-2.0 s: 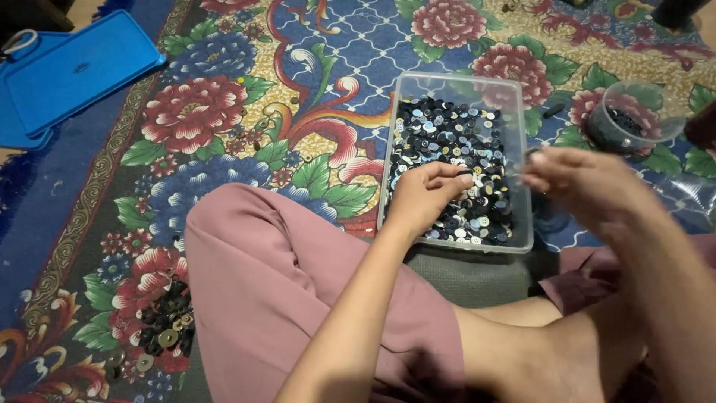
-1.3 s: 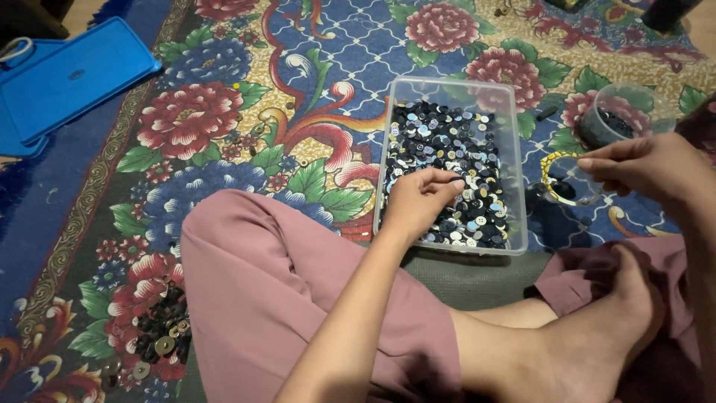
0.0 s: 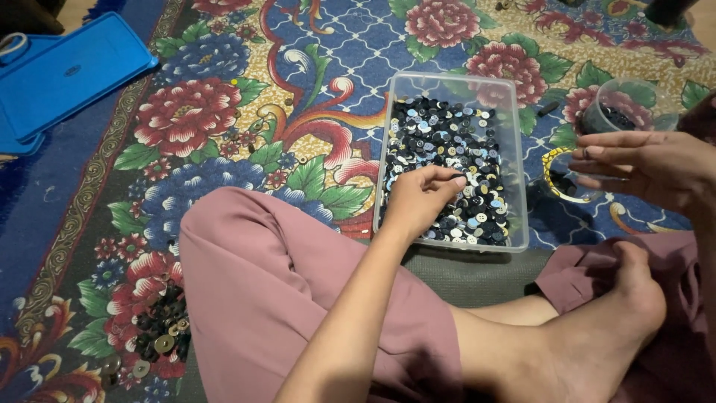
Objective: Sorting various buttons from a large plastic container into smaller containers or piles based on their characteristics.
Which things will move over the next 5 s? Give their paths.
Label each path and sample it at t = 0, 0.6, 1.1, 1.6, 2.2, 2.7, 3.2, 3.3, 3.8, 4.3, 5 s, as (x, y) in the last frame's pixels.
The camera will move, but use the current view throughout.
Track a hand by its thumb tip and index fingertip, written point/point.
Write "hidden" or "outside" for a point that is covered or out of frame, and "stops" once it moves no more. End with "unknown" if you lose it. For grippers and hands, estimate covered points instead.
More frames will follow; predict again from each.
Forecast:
handful of dark and white buttons: hidden hidden hidden hidden hidden hidden hidden hidden (459, 201) (481, 183) (493, 174)
left hand: (460, 186)/(459, 181) (544, 171)/(559, 157) (415, 187)/(425, 179) (419, 198)/(429, 190) (420, 200)/(430, 193) (422, 200)/(431, 195) (429, 202)/(437, 197) (430, 202)/(437, 200) (440, 193)/(447, 184) (458, 191)/(458, 167) (465, 182)/(461, 169)
right hand: (600, 148)/(582, 144) (642, 143)/(640, 132) (541, 148)/(540, 116) (580, 194)/(590, 185) (585, 164)/(595, 170) (600, 150)/(612, 150) (493, 194)/(487, 175) (475, 216)/(473, 204) (461, 197)/(460, 194) (505, 163)/(484, 166) (500, 161)/(474, 153)

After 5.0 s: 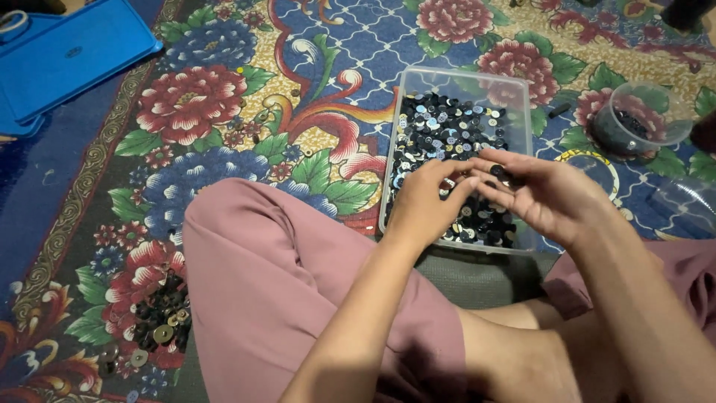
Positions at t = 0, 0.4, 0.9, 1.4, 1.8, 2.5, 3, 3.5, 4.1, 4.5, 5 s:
handful of dark and white buttons: (501, 176) (485, 182) hidden hidden hidden hidden hidden hidden hidden hidden hidden
left hand: (473, 183)/(470, 169) (473, 190)/(471, 177) (449, 200)/(452, 196) (447, 191)/(451, 185) (437, 186)/(443, 186) (453, 179)/(452, 177) (560, 154)/(575, 139) (434, 165)/(443, 160) (433, 167)/(436, 160) (442, 175)/(441, 166) (442, 163)/(429, 166)
right hand: (509, 163)/(483, 153) (489, 179)/(475, 164) (495, 187)/(490, 176) (471, 209)/(462, 196) (481, 193)/(477, 186) (482, 180)/(478, 174) (588, 153)/(589, 144) (564, 153)/(555, 138) (457, 172)/(454, 168) (542, 144)/(538, 139) (483, 139)/(478, 127)

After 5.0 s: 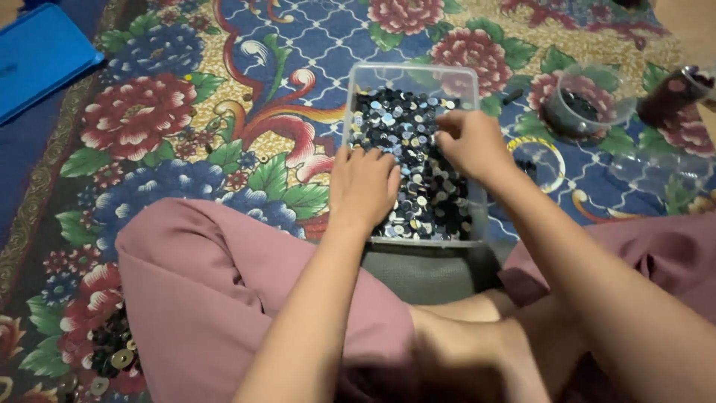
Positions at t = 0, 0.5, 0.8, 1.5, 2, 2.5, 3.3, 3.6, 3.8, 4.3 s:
small black button: hidden hidden hidden (427, 116) (529, 143) hidden hidden hidden hidden hidden
small black button: hidden hidden hidden hidden hidden hidden hidden (426, 141) (440, 154) (450, 168)
left hand: (399, 166)/(388, 169) (380, 118)/(383, 95) (380, 103)/(382, 92) (393, 164)/(398, 158) (394, 188)/(406, 176) (398, 188)/(405, 174) (407, 148)/(412, 144) (433, 144)/(429, 137) (435, 156)/(433, 148) (439, 174)/(442, 169)
right hand: (441, 138)/(436, 126) (405, 97)/(397, 89) (395, 97)/(391, 89) (424, 121)/(424, 113) (536, 155)/(540, 142) (541, 175)/(551, 155) (442, 184)/(437, 182) (458, 161)/(448, 146) (450, 155)/(444, 143) (451, 172)/(457, 165)

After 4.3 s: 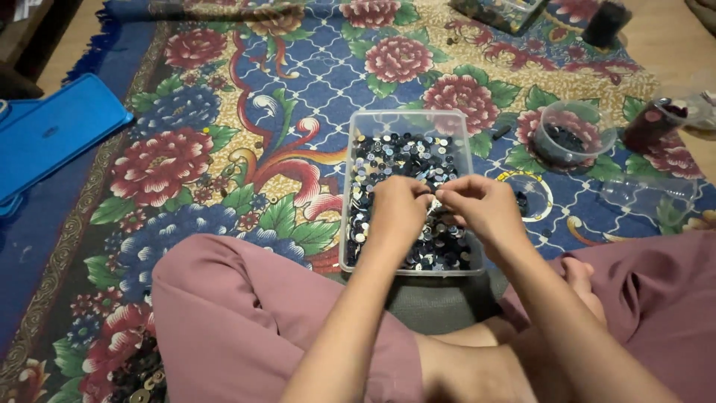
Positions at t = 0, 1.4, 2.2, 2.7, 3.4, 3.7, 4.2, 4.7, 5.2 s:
small black button: hidden hidden hidden hidden (518, 161) (535, 185) hidden hidden hidden
left hand: (426, 199)/(429, 195) (380, 220)/(389, 210) (382, 217)/(389, 206) (382, 214)/(388, 206) (384, 218)/(386, 207) (394, 213)/(397, 200) (395, 212)/(403, 208) (410, 221)/(413, 209) (407, 228)/(409, 222)
right hand: (437, 197)/(443, 191) (533, 217)/(530, 211) (444, 220)/(433, 206) (424, 214)/(420, 208) (527, 164)/(516, 160) (548, 187)/(545, 177) (537, 184)/(536, 179) (457, 202)/(452, 189) (433, 234)/(427, 225)

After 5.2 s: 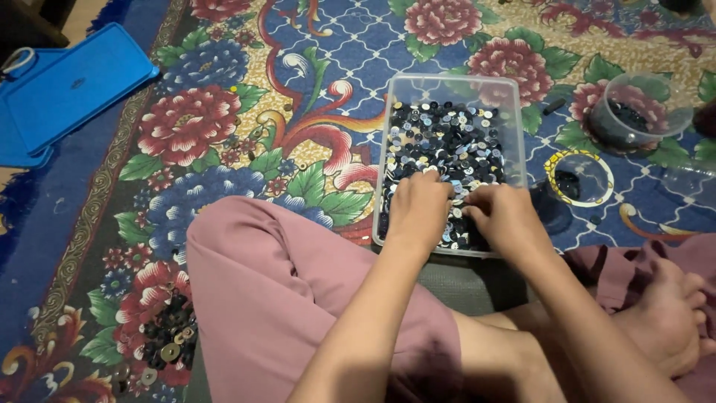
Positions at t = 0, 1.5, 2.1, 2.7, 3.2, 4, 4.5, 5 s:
small black button: hidden hidden hidden hidden hidden hidden (457, 165) (581, 143)
small grey button: hidden hidden hidden hidden hidden (585, 159) (594, 170) (610, 176)
left hand: (443, 205)/(446, 199) (507, 174)/(510, 148) (437, 216)/(422, 212) (417, 195)/(427, 178) (431, 190)/(427, 169) (430, 180)/(430, 173) (455, 174)/(458, 169) (580, 155)/(578, 151)
right hand: (471, 214)/(465, 204) (587, 164)/(584, 162) (462, 218)/(475, 228) (482, 199)/(480, 181) (460, 192)/(470, 173) (597, 161)/(593, 159) (605, 173)/(602, 179) (621, 181)/(614, 174)

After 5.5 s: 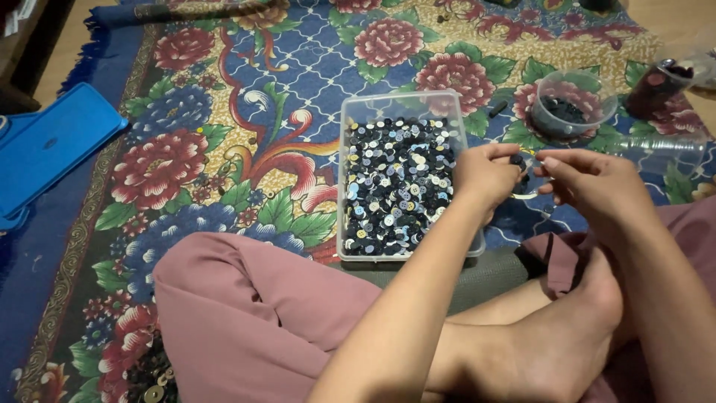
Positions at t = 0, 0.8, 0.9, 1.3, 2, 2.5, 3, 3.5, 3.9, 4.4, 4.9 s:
small black button: hidden hidden hidden hidden hidden (469, 161) (427, 199) hidden hidden hidden hidden
left hand: (514, 177)/(516, 152) (503, 171)/(522, 132) (460, 150)/(473, 127) (370, 203)/(378, 194) (378, 214)/(387, 207) (379, 216)/(385, 205) (390, 199)/(391, 196) (399, 198)/(405, 202) (397, 192)/(399, 189) (352, 210)/(351, 176) (364, 214)/(361, 192)
right hand: (549, 165)/(541, 158) (551, 167)/(549, 169) (544, 163)/(543, 169) (459, 188)/(455, 171) (419, 208)/(418, 200) (470, 170)/(464, 166) (428, 207)/(430, 201) (409, 207)/(405, 198) (436, 189)/(439, 181) (536, 168)/(537, 158) (374, 196)/(366, 192)

